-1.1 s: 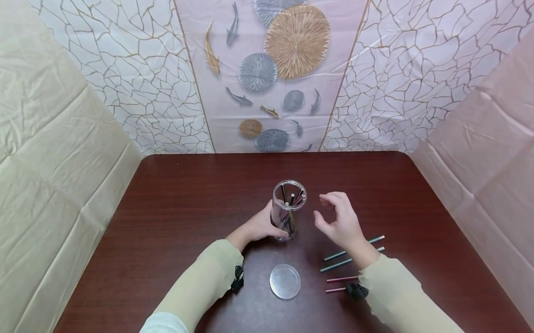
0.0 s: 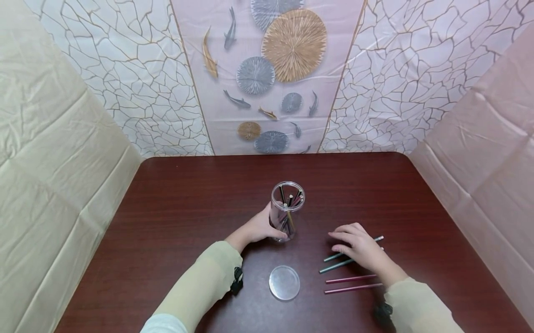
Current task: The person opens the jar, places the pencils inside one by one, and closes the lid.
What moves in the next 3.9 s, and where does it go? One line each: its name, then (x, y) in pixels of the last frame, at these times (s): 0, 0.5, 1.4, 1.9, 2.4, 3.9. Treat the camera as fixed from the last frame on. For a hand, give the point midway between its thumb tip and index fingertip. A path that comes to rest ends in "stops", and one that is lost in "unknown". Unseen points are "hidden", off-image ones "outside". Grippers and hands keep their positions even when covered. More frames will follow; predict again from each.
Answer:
green pencil: (354, 249) (353, 249) (353, 244) (355, 219) (352, 206) (344, 173)
right hand: (334, 240) (340, 250) (339, 242) (355, 206) (358, 186) (374, 159)

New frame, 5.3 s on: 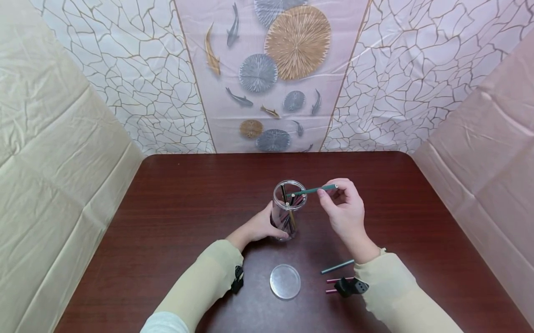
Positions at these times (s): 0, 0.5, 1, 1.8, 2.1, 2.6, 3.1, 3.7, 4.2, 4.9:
green pencil: (307, 192) (300, 194) (298, 196) (293, 200) stops
green pencil: (352, 261) (352, 261) (352, 261) (352, 261) (352, 261) (352, 261) (354, 261) (353, 254) (353, 236) (353, 218)
right hand: (328, 189) (319, 189) (315, 192) (330, 205) (337, 222) (341, 247) (339, 262) (338, 257) (348, 227) (366, 202)

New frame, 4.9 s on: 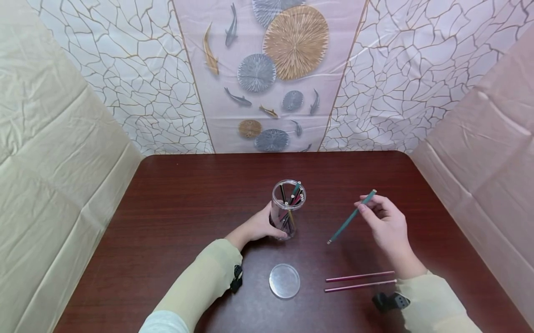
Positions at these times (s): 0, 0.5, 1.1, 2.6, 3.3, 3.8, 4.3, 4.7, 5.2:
green pencil: (351, 217) (358, 199) (354, 179) (298, 196) (293, 200) (293, 200) (293, 200) hidden hidden
right hand: (365, 201) (387, 182) (389, 166) (319, 190) (325, 203) (333, 228) (336, 246) (335, 265) (337, 274)

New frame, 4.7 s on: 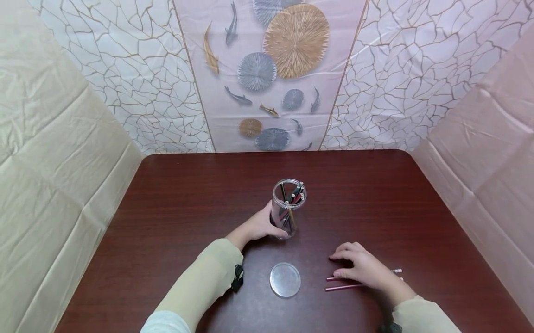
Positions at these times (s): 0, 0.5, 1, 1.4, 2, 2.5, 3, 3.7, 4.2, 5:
red pencil: (364, 275) (364, 273) (367, 265) (359, 252) (359, 232) (355, 206) (352, 186) (330, 178) (314, 179) (292, 191)
right hand: (336, 264) (338, 274) (340, 263) (344, 239) (369, 204) (395, 184) (397, 168) (370, 161) (350, 156) (307, 162)

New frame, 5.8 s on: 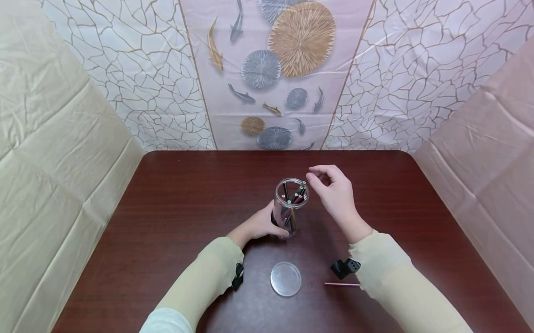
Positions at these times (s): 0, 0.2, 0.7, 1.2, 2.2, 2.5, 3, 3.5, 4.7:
red pencil: (362, 285) (362, 285) (362, 285) (362, 285) (362, 278) (359, 267) (356, 249) (355, 223) (355, 181)
right hand: (314, 172) (317, 175) (334, 189) (334, 223) (336, 276) (338, 260) (348, 231) (376, 205) (399, 171)

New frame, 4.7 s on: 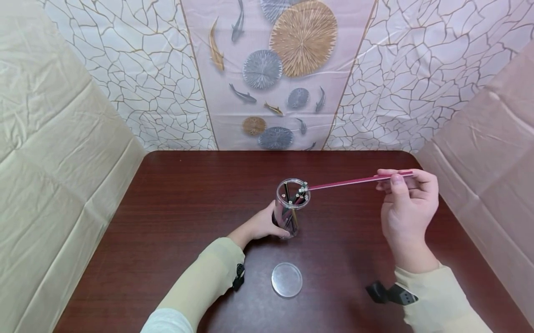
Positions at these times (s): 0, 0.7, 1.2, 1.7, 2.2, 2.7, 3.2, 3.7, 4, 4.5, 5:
red pencil: (356, 181) (324, 185) (307, 188) (297, 192) (295, 197) (294, 203) (294, 206) stops
right hand: (402, 172) (353, 178) (327, 182) (314, 184) (310, 183) (311, 188) (310, 188) (314, 187) (318, 190) (322, 199) (319, 216)

